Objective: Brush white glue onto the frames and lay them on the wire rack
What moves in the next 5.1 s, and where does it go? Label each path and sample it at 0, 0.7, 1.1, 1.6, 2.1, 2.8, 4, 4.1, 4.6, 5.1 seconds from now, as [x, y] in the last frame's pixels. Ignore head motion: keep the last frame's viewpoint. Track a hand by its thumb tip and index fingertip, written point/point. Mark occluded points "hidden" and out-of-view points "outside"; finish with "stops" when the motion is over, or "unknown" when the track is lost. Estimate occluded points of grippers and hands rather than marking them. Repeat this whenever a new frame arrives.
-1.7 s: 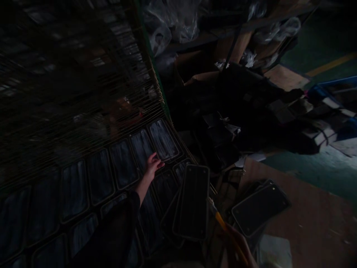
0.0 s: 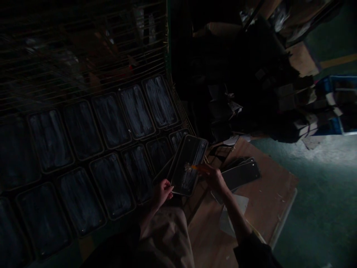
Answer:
yellow-handled glue brush: [195, 169] [185, 175] [184, 172] [184, 197] [203, 153] [200, 164] [188, 187] [191, 183] [190, 193] [224, 182]
black rectangular frame with tan edging: [189, 165] [188, 165] [189, 164] [189, 164] [189, 165] [189, 164] [189, 165] [190, 165] [189, 168] [185, 180]
left hand: [176, 185]/[170, 186] [175, 185]/[170, 186] [173, 185]/[170, 186] [173, 186]/[170, 186] [174, 185]/[170, 186] [174, 186]/[170, 186] [174, 186]/[171, 183] [174, 186]/[171, 183] [173, 190]/[172, 184] [160, 203]/[164, 190]
right hand: [201, 171]/[196, 169] [193, 182]/[184, 177] [189, 182]/[183, 177] [191, 199]/[186, 196] [206, 164]/[202, 157] [204, 174]/[200, 169] [193, 196]/[190, 191] [195, 190]/[192, 186] [197, 201]/[196, 195] [214, 194]/[214, 181]

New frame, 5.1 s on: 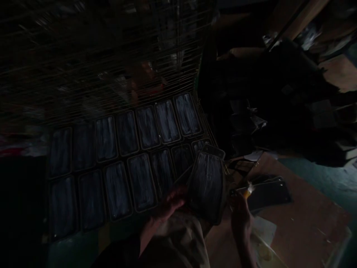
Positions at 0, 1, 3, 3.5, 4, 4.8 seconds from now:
yellow-handled glue brush: [247, 194] [225, 180] [285, 257] [321, 263] outside [273, 267]
black rectangular frame with tan edging: [207, 185] [170, 171] stops
black rectangular frame with tan edging: hidden [203, 172] [243, 216] [276, 218] [263, 199] [265, 200]
left hand: [185, 200]/[188, 190] [156, 205]/[155, 199] [220, 221]/[216, 209] [263, 214]/[260, 203] [244, 204]/[245, 200] [250, 210]/[241, 205]
right hand: [236, 205]/[235, 192] [208, 181]/[212, 182] [256, 246]/[260, 248] [292, 241]/[295, 240] outside [274, 267]/[269, 259]

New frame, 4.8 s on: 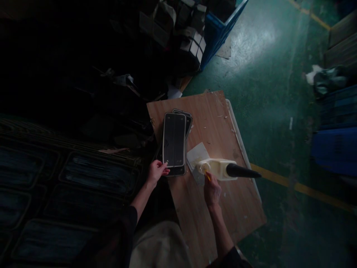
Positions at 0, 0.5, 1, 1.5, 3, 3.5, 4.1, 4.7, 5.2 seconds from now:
yellow-handled glue brush: [208, 176] [207, 183] [211, 183] [201, 161] [176, 154] [170, 123] [173, 161] [177, 122] [180, 125]
right hand: [207, 176]/[205, 172] [207, 186]/[205, 182] [211, 183]/[213, 182] [203, 167]/[205, 161] [179, 156]/[175, 155] [173, 127]/[170, 124] [178, 161]/[175, 160] [180, 128]/[177, 127] [183, 131]/[180, 130]

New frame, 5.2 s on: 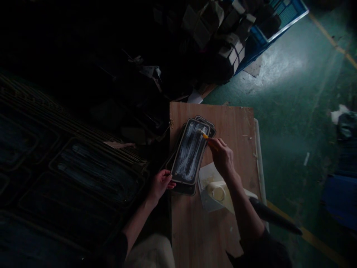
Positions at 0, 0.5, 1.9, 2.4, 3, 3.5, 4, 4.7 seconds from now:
yellow-handled glue brush: [207, 138] [183, 189] hidden [228, 209] [201, 190] [208, 146] [196, 184] [205, 146]
black rectangular frame with tan edging: [190, 151] [191, 151] [211, 176] [59, 206] [63, 207] stops
black rectangular frame with tan edging: hidden hidden hidden [177, 176] [177, 176] [182, 170] [185, 168] [184, 165]
left hand: [175, 174]/[171, 174] [175, 175]/[172, 175] [184, 203]/[189, 176] outside [101, 261]/[99, 262] [174, 186]/[169, 191] [175, 185]/[170, 192] [175, 184]/[170, 188]
right hand: [210, 146]/[206, 143] [188, 198]/[182, 194] unknown

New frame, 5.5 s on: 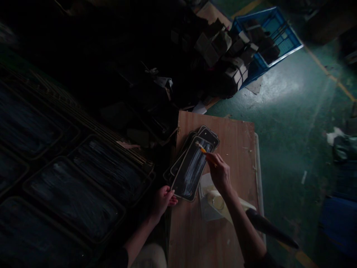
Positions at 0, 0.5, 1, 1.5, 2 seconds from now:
yellow-handled glue brush: [204, 152] [186, 186] [202, 181] [196, 201] [190, 205]
black rectangular frame with tan edging: [192, 167] [192, 167] [194, 169] [194, 171] [198, 171]
right hand: [208, 160]/[204, 157] [192, 197]/[183, 191] [208, 185]/[205, 182] [202, 211]/[198, 206] [197, 211]/[193, 205]

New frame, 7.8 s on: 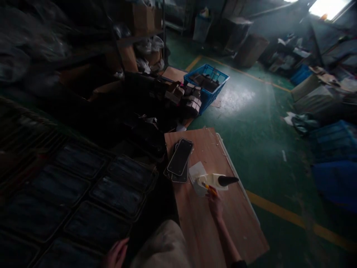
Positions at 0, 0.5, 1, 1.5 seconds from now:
yellow-handled glue brush: [211, 189] [210, 187] [224, 258] outside
right hand: [208, 190]/[207, 187] [209, 188]/[208, 184] [225, 266]/[222, 253] outside

